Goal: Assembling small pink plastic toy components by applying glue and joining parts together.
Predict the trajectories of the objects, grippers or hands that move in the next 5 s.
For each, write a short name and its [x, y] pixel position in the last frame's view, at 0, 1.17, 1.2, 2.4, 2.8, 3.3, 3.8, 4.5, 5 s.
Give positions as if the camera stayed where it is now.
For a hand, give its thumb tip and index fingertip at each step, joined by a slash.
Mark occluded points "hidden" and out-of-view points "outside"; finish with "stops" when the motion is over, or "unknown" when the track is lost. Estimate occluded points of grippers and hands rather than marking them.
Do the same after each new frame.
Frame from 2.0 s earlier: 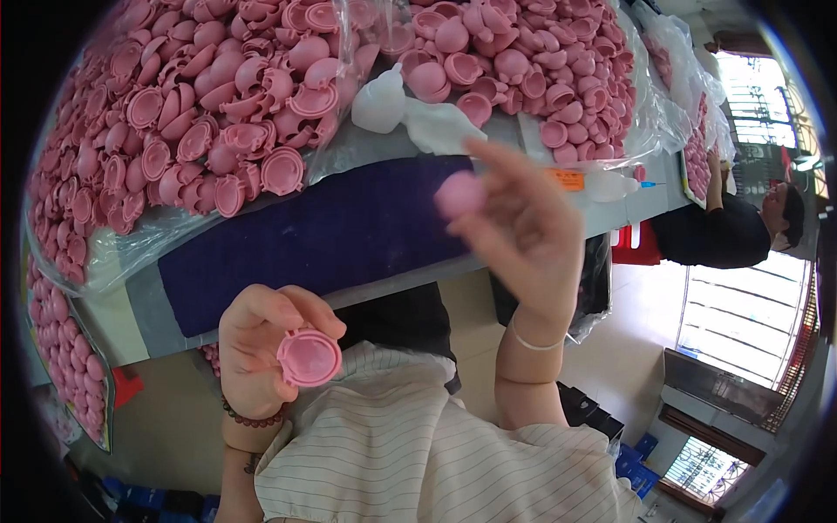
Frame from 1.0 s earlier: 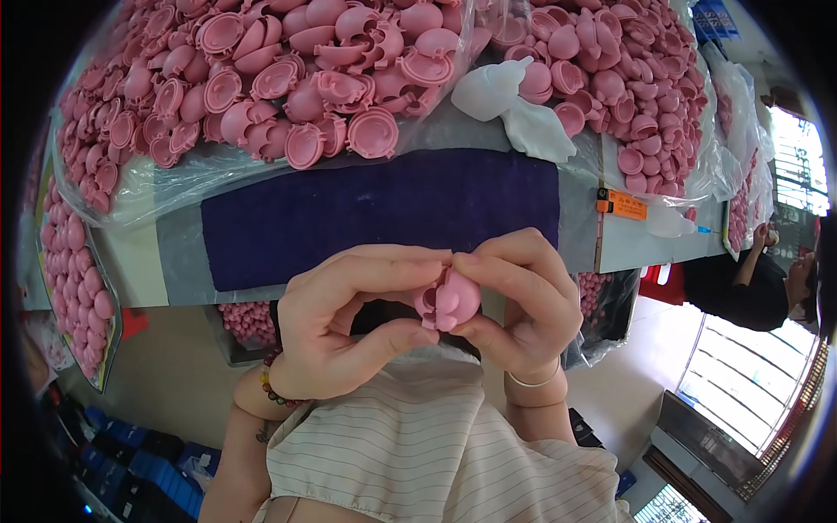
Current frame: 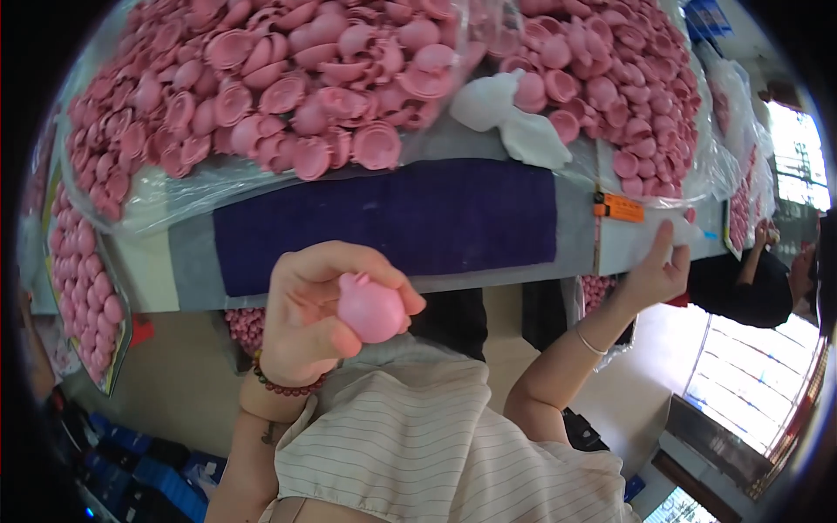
white glue bottle with blue needle tip: [681, 234] [588, 276] [586, 278] [507, 332] [509, 307] [544, 302] [510, 349] [543, 365] [545, 349]
pink rimmed half-shell: hidden hidden hidden [420, 296] [440, 294] [465, 299] [405, 292] stops
left hand: [349, 357]/[390, 269] [111, 225]/[93, 202] [133, 208]/[116, 182] [419, 349]/[419, 293] [421, 335]/[427, 274] [431, 343]/[443, 282] [404, 345]/[394, 262] [402, 336]/[396, 264] [402, 334]/[398, 267]
right hand: [669, 225]/[672, 222] [593, 297]/[582, 226] [594, 303]/[583, 228] [547, 371]/[504, 287] [549, 326]/[497, 262] [569, 330]/[522, 258] [558, 439]/[517, 297] [552, 438]/[528, 329] [581, 426]/[535, 300]

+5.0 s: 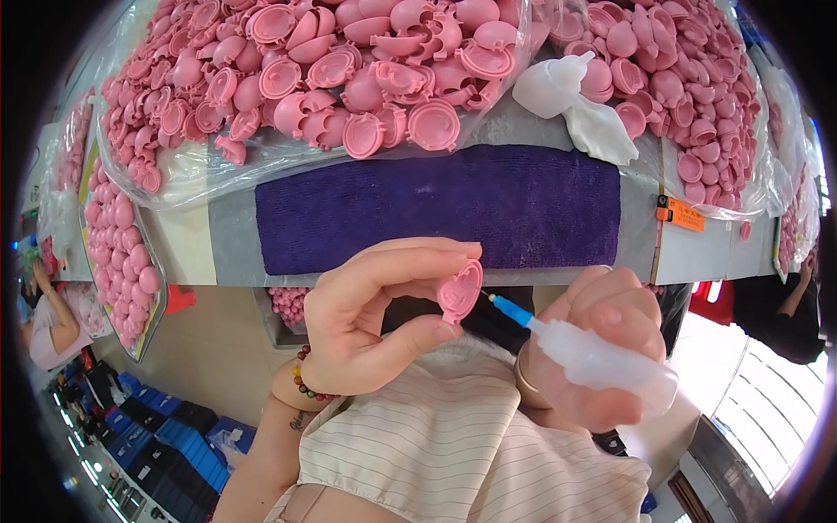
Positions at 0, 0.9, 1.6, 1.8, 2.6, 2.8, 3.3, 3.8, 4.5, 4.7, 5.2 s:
white glue bottle with blue needle tip: [605, 365] [731, 253] [728, 239] [728, 239] [728, 239] [728, 239] [728, 239] [728, 239] [696, 262] [680, 256] [671, 260]
pink rimmed half-shell: [460, 290] [433, 311] [437, 347] [429, 352] [457, 290] [464, 304] [466, 285] [447, 320] [379, 341] [245, 231] hidden
pink domed cover with ears: hidden hidden hidden hidden [550, 302] [493, 303] [474, 301] [438, 303] hidden hidden hidden
left hand: [453, 327]/[458, 255] [413, 333]/[416, 251] [399, 402]/[428, 304] [394, 404]/[419, 312] [452, 338]/[445, 249] [463, 342]/[464, 264] [476, 348]/[473, 257] [453, 374]/[455, 277] [363, 412]/[428, 302] [262, 233]/[232, 210] [124, 234]/[111, 219]
right hand: [622, 450]/[601, 309] [732, 250]/[750, 259] [677, 164]/[685, 138] [664, 151]/[666, 132] [527, 301]/[562, 233] [478, 330]/[492, 258] [468, 312]/[493, 267] [718, 268]/[742, 274] [704, 283]/[696, 221] [685, 270]/[677, 212] [675, 274]/[659, 215]

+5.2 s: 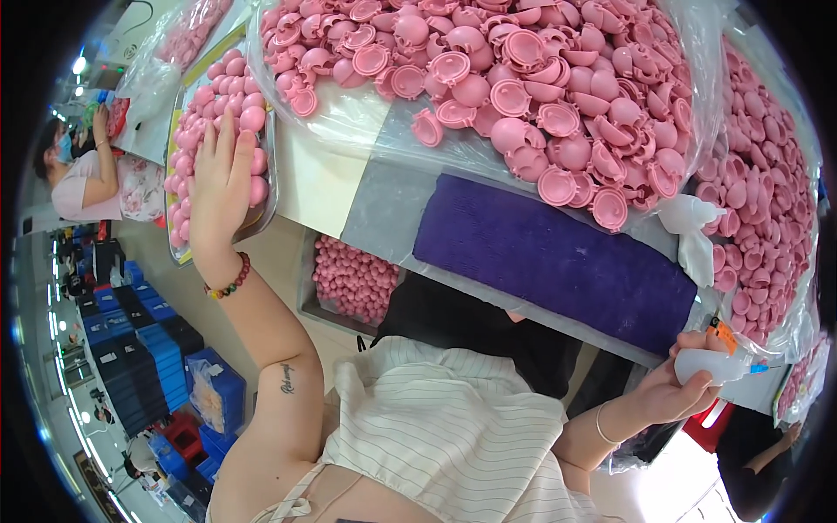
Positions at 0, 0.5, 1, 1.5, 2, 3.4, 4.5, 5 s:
white glue bottle with blue needle tip: [710, 366] [698, 399] [642, 375] [677, 379] [657, 432] [648, 426] [748, 368] [748, 368]
pink rimmed half-shell: [428, 127] [419, 123] [584, 304] [590, 345] [594, 341] [580, 329] [588, 353] [594, 337]
pink domed cover with ears: hidden hidden hidden hidden hidden hidden [727, 273] [639, 303]
left hand: [241, 135]/[229, 114] [445, 142]/[439, 105] [572, 362]/[616, 320] [570, 382]/[608, 315] [576, 364]/[596, 299] [561, 359]/[575, 294] [571, 385]/[582, 311] [569, 366]/[596, 297]
right hand: [710, 377]/[711, 331] [697, 409]/[703, 360] [622, 394]/[623, 339] [680, 407]/[679, 333] [625, 504]/[660, 391] [631, 490]/[649, 390] [719, 288]/[733, 281] [637, 315]/[655, 291]

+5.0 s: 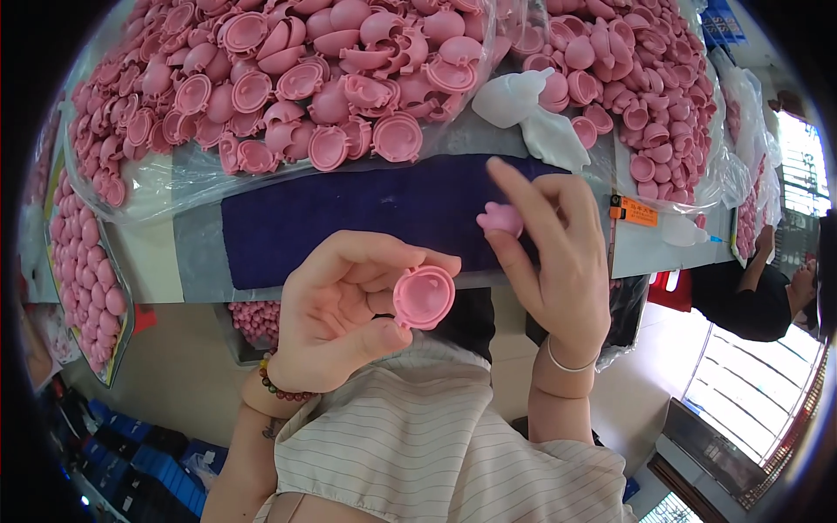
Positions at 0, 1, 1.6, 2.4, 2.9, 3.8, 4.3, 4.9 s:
white glue bottle with blue needle tip: [683, 231] [683, 231] [683, 231] [683, 231] [687, 233] [609, 238] [604, 251] [590, 288]
pink rimmed half-shell: [424, 297] [408, 332] [451, 321] [415, 314] [381, 303] hidden hidden hidden
pink domed cover with ears: [500, 221] [562, 303] [471, 326] [404, 297] hidden hidden hidden hidden
left hand: [409, 341]/[408, 248] [381, 341]/[412, 279] [442, 353]/[454, 278] [416, 368]/[432, 267] [315, 332]/[421, 264] [86, 271]/[84, 255] [94, 250]/[76, 224] [185, 280]/[141, 237]
right hand: [505, 234]/[512, 200] [513, 357]/[564, 270] [448, 358]/[482, 284] [633, 288]/[656, 280] [678, 228]/[690, 234] [607, 255]/[592, 201] [605, 272]/[592, 215] [602, 317]/[567, 250]

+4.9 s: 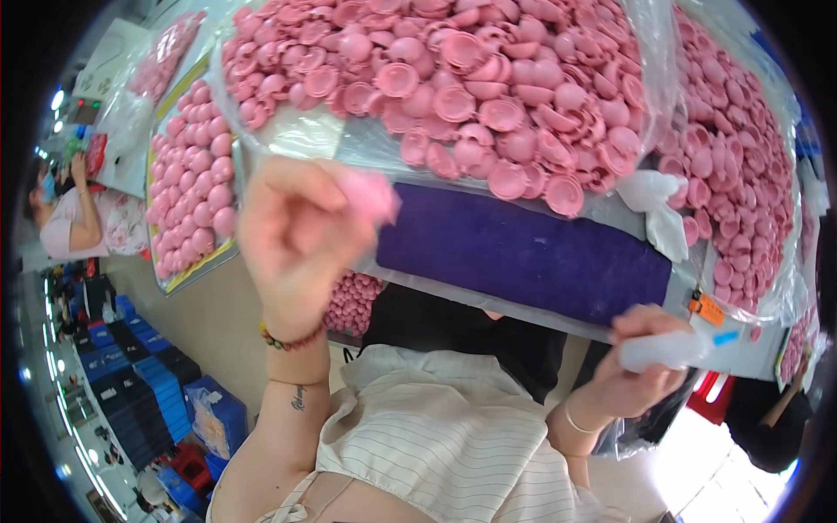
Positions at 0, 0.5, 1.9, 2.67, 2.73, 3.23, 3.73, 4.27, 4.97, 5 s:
white glue bottle with blue needle tip: [663, 350] [619, 351] [643, 393] [682, 391] [702, 376] [736, 339] [733, 333] stops
pink rimmed half-shell: [370, 197] [547, 315] [561, 328] [558, 326] [557, 326] [552, 333] [546, 347] [543, 343] [554, 333] [555, 334]
pink domed cover with ears: hidden hidden hidden hidden hidden hidden [721, 269] [641, 305] [568, 341] [568, 341]
left hand: [372, 232]/[345, 177] [545, 356]/[556, 283] [541, 357]/[558, 290] [542, 357]/[563, 294] [538, 347]/[563, 289] [526, 327]/[573, 293] [521, 388]/[551, 312] [519, 384]/[547, 308] [542, 364]/[565, 306] [542, 363]/[565, 308]
right hand: [668, 372]/[654, 317] [588, 381]/[584, 326] [594, 472]/[636, 361] [669, 447]/[710, 362] [699, 409]/[732, 355] [732, 336]/[748, 345] [728, 288]/[736, 278] [650, 313]/[660, 292] [555, 350]/[586, 321] [554, 350]/[584, 320]

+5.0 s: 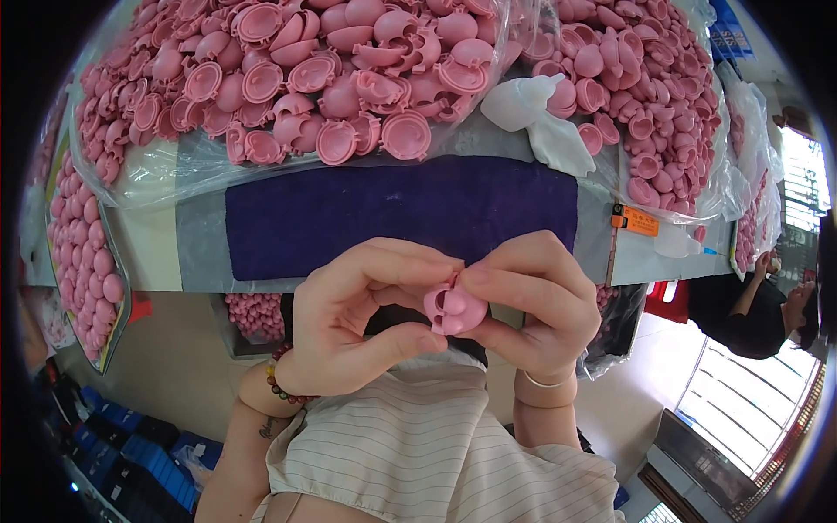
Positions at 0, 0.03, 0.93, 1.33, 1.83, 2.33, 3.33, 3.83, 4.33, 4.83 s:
white glue bottle with blue needle tip: [676, 245] [676, 245] [676, 245] [684, 274] [590, 253] [580, 254] [570, 325] [528, 327] [595, 374] [546, 401]
pink rimmed half-shell: [438, 306] [440, 306] [425, 333] [387, 319] [210, 253] hidden hidden hidden hidden hidden
pink domed cover with ears: [463, 307] [463, 307] [415, 316] hidden hidden hidden hidden hidden hidden hidden
pink rimmed half-shell: [237, 143] [237, 143] [237, 143] [237, 143] [237, 143] [237, 143] [213, 145] [423, 292] [448, 312] [440, 303]
left hand: [437, 344]/[440, 271] [438, 342]/[441, 273] [419, 404]/[427, 297] [338, 374]/[403, 280] [237, 282]/[211, 217] [90, 229]/[80, 201] [236, 169]/[231, 147] [416, 315]/[432, 311] [422, 346]/[440, 263] [418, 338]/[430, 261]
right hand: [454, 320]/[476, 281] [452, 319]/[473, 280] [685, 256]/[704, 265] [699, 276]/[698, 253] [599, 264]/[602, 212] [590, 261]/[587, 208] [567, 351]/[567, 269] [528, 365]/[503, 290] [590, 442]/[608, 334] [542, 478]/[523, 344]

